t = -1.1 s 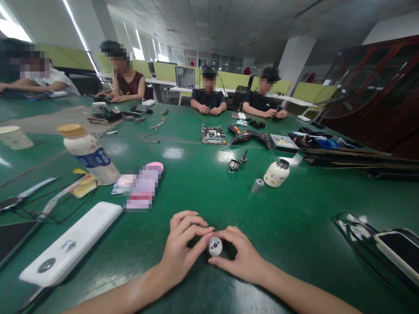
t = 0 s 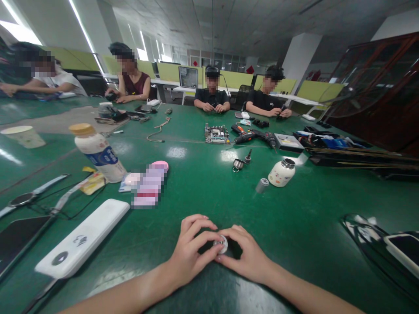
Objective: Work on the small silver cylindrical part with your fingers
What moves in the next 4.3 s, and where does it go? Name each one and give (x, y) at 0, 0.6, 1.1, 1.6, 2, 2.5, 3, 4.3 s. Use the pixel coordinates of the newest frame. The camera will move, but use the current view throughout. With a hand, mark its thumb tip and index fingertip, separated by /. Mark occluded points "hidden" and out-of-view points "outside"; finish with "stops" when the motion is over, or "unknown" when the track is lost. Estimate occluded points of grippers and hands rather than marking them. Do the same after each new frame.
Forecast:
left hand: (218, 242)/(221, 241) (216, 243)/(227, 241) (211, 225)/(213, 223) (221, 244)/(224, 243) (218, 243)/(223, 244) (215, 241)/(227, 241) (208, 221)/(211, 222) (215, 241)/(226, 242)

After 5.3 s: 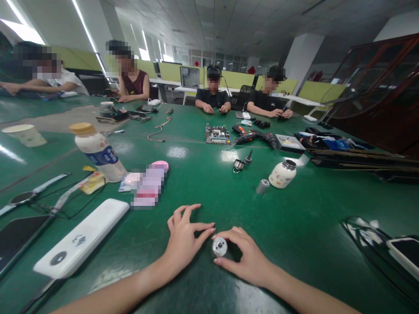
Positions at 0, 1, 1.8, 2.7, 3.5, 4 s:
left hand: (209, 228)/(213, 226) (216, 243)/(226, 244) (215, 235)/(219, 235) (220, 246)/(226, 247) (212, 246)/(227, 235) (215, 240)/(219, 242)

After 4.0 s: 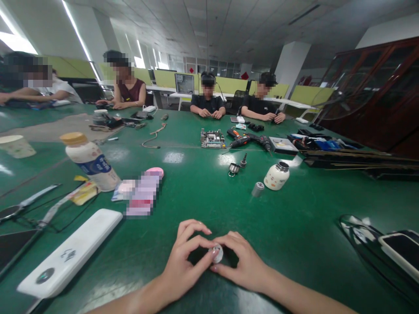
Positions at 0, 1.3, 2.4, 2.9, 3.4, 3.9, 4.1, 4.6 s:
left hand: (211, 247)/(215, 249) (213, 249)/(217, 247) (212, 250)/(218, 253) (205, 229)/(207, 228) (208, 238)/(210, 236) (209, 247)/(214, 246) (209, 247)/(215, 247) (208, 250)/(218, 250)

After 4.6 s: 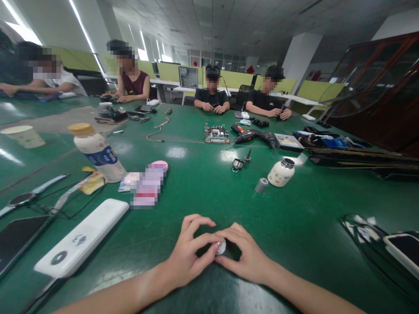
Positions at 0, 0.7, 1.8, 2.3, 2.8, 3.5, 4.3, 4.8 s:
left hand: (211, 241)/(222, 242) (215, 241)/(220, 243) (209, 223)/(212, 221) (219, 244)/(221, 243) (212, 244)/(224, 235) (216, 243)/(222, 245) (207, 228)/(210, 224) (218, 240)/(219, 237)

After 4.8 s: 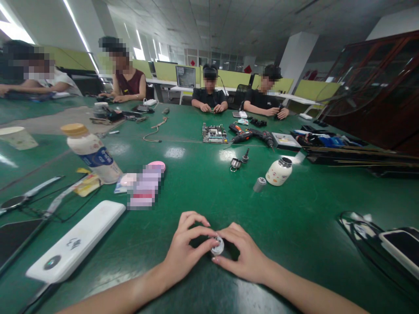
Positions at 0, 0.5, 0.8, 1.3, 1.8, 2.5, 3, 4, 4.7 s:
left hand: (217, 240)/(217, 237) (211, 244)/(225, 235) (214, 245)/(222, 244) (214, 247)/(223, 244) (214, 246)/(223, 244) (215, 245)/(223, 244) (218, 257)/(221, 233) (222, 255)/(217, 247) (223, 258)/(218, 244)
right hand: (213, 263)/(210, 240) (214, 263)/(212, 243) (213, 261)/(210, 244) (215, 261)/(209, 242) (215, 261)/(209, 241) (215, 260)/(210, 246) (222, 259)/(213, 239) (218, 245)/(212, 246) (230, 232)/(224, 232)

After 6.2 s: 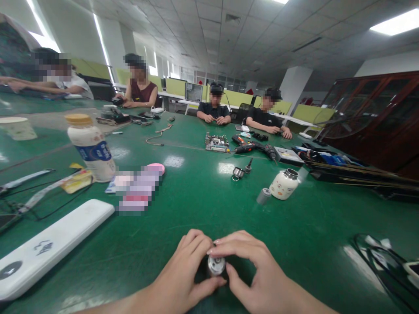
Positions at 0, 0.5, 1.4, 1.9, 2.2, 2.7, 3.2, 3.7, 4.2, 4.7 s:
right hand: (232, 268)/(211, 255) (219, 260)/(215, 256) (218, 259)/(217, 252) (218, 262)/(220, 236) (226, 237)/(230, 223) (228, 232)/(232, 230) (214, 263)/(219, 260) (220, 251)/(222, 247) (230, 234)/(239, 238) (216, 261)/(228, 266)

